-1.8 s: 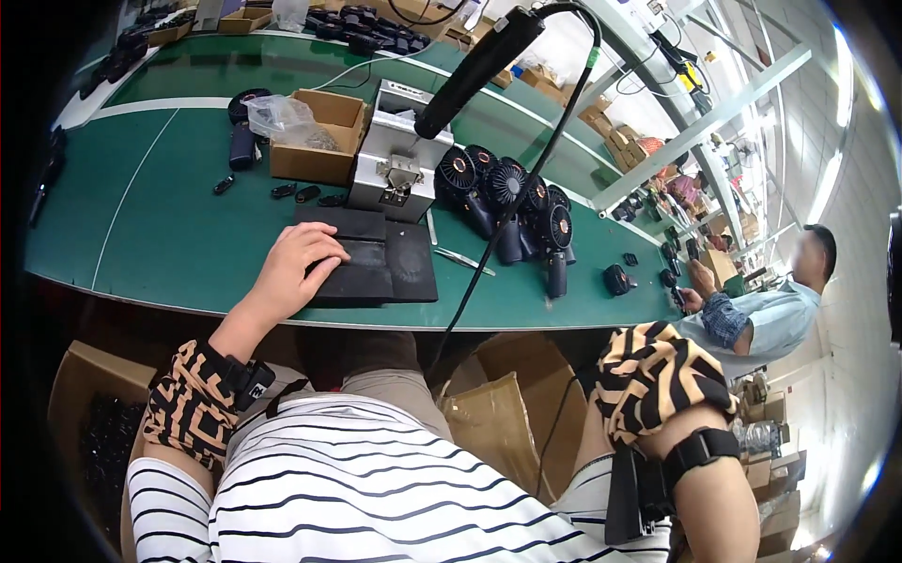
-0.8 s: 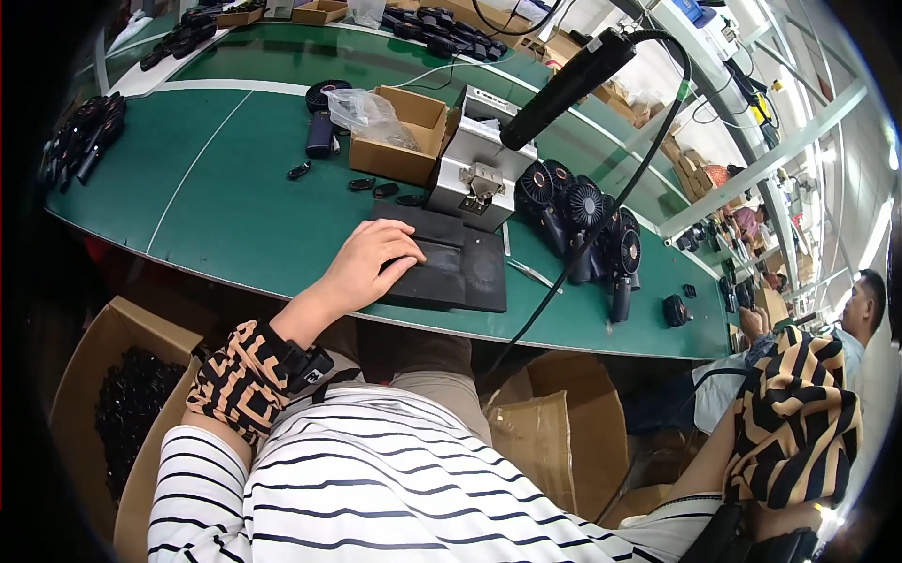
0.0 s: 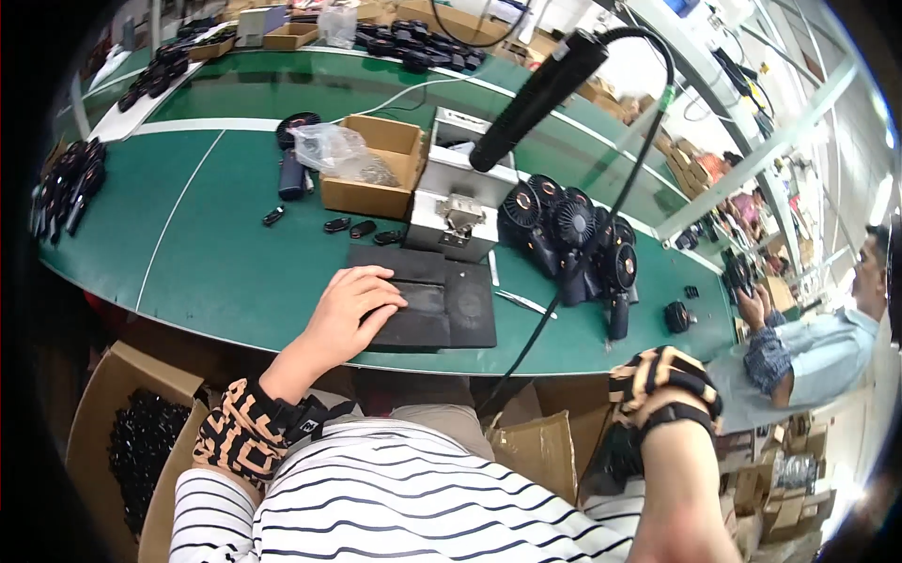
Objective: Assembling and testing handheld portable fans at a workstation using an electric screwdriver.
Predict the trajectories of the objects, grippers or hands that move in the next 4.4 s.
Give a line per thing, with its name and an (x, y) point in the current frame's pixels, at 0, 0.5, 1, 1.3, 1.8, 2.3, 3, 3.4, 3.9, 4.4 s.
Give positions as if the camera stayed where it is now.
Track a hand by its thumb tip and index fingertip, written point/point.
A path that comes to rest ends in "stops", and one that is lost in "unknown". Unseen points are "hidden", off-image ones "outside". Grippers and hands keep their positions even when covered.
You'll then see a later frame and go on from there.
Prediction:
black corded electric screwdriver: (537, 99) (537, 99) (537, 99) (537, 99) (528, 126) (514, 157) (513, 201) (511, 230) (514, 153) (536, 173)
navy handheld fan: (620, 286) (607, 268) (516, 272) (448, 297) stops
left hand: (396, 309)/(400, 304) (384, 313)/(389, 309) (487, 316)/(486, 280) (408, 325)/(418, 283) (414, 316)/(413, 277) stops
right hand: outside (596, 272)/(627, 243) (565, 269)/(545, 240) (577, 181)/(579, 153) (552, 93)/(534, 87) (569, 142)/(511, 98) (569, 202)/(502, 140) (573, 246)/(485, 184) (572, 151)/(517, 93) (596, 185)/(533, 106)

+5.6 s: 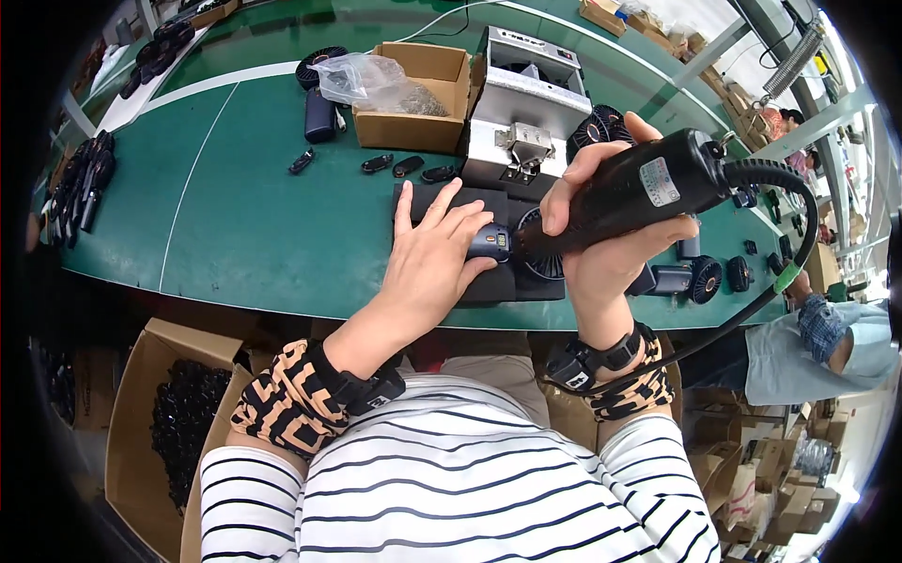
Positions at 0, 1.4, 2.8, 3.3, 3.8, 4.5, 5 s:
black corded electric screwdriver: (623, 193) (645, 31) (645, 31) (645, 31) (645, 31) (645, 31) (613, 57)
navy handheld fan: (512, 242) (367, 171) (165, 182) stops
navy handheld fan: (645, 244) (645, 244) (704, 225) (668, 234) (596, 206) (508, 236) (516, 237)
left hand: (484, 262)/(488, 217) (354, 207)/(347, 191) unknown
right hand: (712, 237)/(614, 108) (556, 224)/(549, 204) (635, 231)/(697, 205) (666, 229)/(677, 196) (621, 212)/(621, 170) (649, 55)/(649, 19) (657, 35)/(606, 11)

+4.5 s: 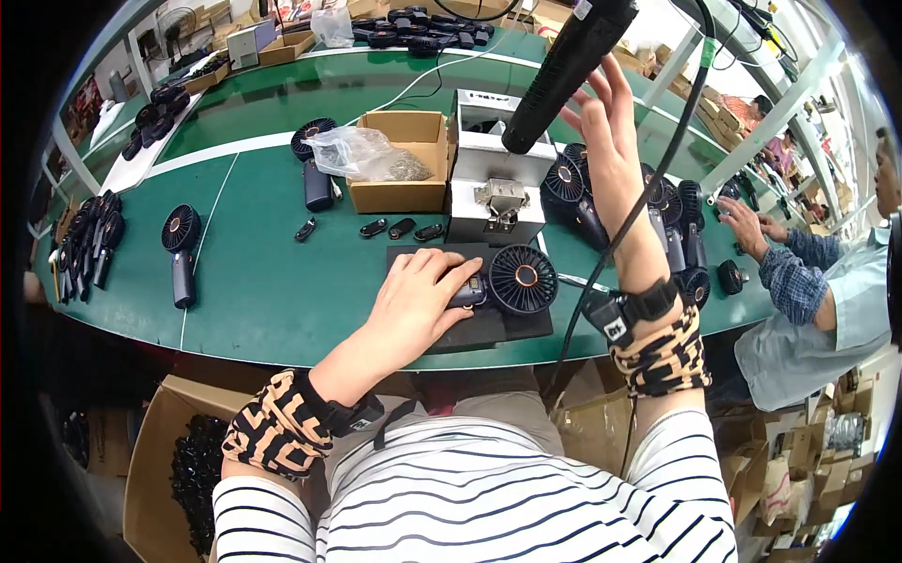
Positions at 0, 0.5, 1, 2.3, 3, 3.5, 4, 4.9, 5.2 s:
black corded electric screwdriver: (568, 68) (561, 116) (566, 155) (562, 190) (578, 125) (577, 180) (567, 136) (586, 227) (577, 235)
left hand: (466, 314)/(476, 259) (483, 308)/(478, 266) stops
right hand: (595, 101)/(596, 62) (596, 83)/(555, 65) (630, 138)/(561, 75) (631, 199)/(553, 117) (636, 126)/(576, 63) (649, 195)/(574, 98) (618, 141)/(573, 64) (656, 263)/(584, 141) (641, 263)/(577, 162)

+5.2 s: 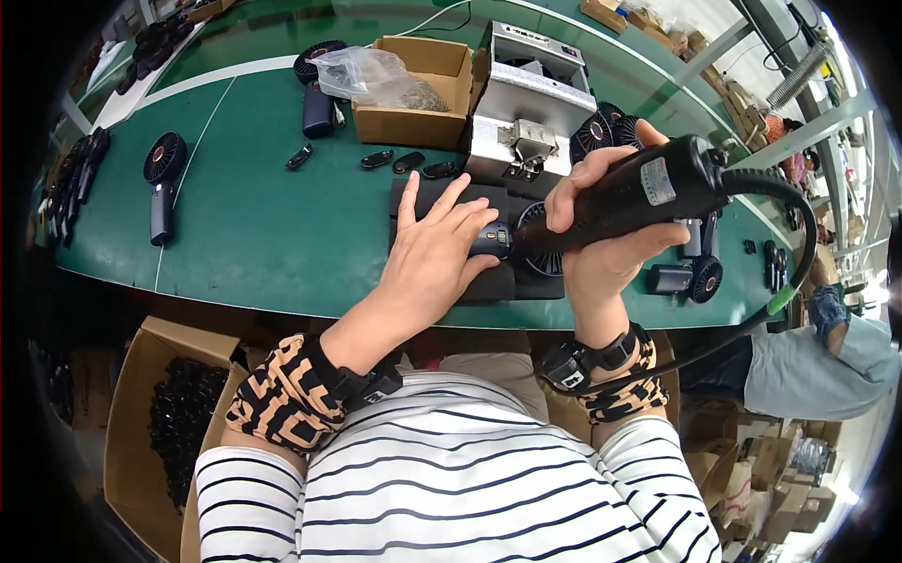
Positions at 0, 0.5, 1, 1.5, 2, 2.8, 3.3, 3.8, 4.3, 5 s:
black corded electric screwdriver: (623, 196) (648, 196) (653, 200) (643, 199) (643, 200) (632, 194) (658, 216) (702, 222) (753, 231) (771, 278)
navy handheld fan: (513, 239) (514, 241) (511, 237) (508, 237) (512, 239) (515, 237) (424, 176) (183, 173) (167, 187) (167, 187)
left hand: (488, 259)/(493, 213) (498, 267)/(498, 228) (496, 270)/(492, 257) (496, 271)/(491, 249) (490, 258)/(494, 216) (489, 256)/(499, 204) (415, 216)/(398, 195) (180, 197)/(168, 188) (550, 273)/(567, 238) (634, 286)/(652, 265)
right hand: (700, 244)/(626, 115) (737, 257)/(645, 92) (752, 276)/(648, 81) (741, 269)/(629, 86) (724, 260)/(649, 100) (728, 253)/(643, 107) (752, 250)/(679, 128) (767, 246)/(721, 151) (803, 247)/(772, 176) (818, 299)/(794, 219)

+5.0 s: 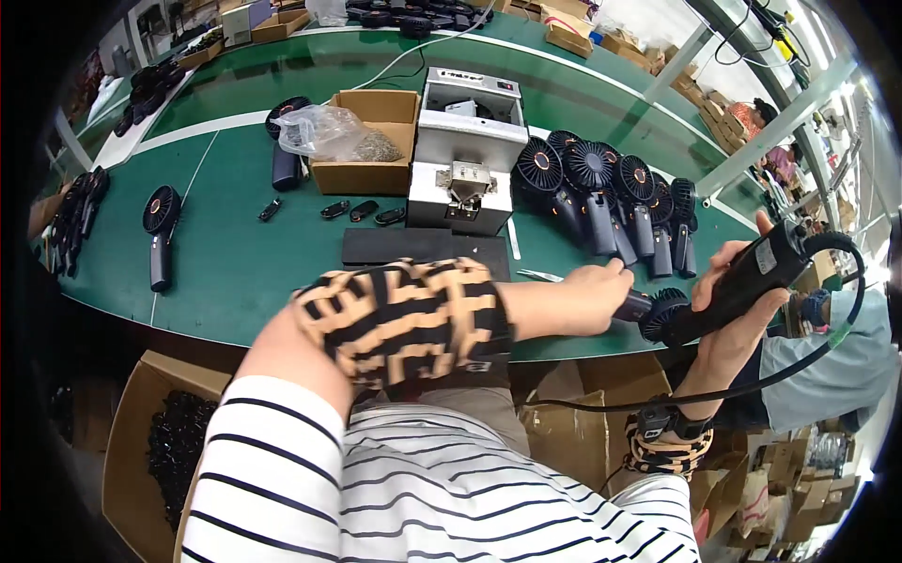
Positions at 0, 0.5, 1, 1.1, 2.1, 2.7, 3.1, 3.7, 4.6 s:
black corded electric screwdriver: (736, 284) (624, 172) (522, 88) (515, 93) (514, 104) (534, 169) (537, 175) (555, 190) (548, 171)
navy handheld fan: (645, 311) (438, 266) (446, 269) (450, 271) (457, 277) stops
left hand: (601, 312)/(619, 289) (416, 294)/(420, 244) (435, 297)/(431, 255) (434, 299)/(431, 253) (443, 297)/(443, 253) unknown
right hand: (791, 299)/(758, 215) (705, 152)/(616, 87) (578, 68)/(511, 26) (562, 72)/(507, 31) (571, 78)/(491, 71) (604, 183)/(537, 86) (614, 196)/(540, 91) (674, 234)/(555, 81) (629, 197)/(554, 83)

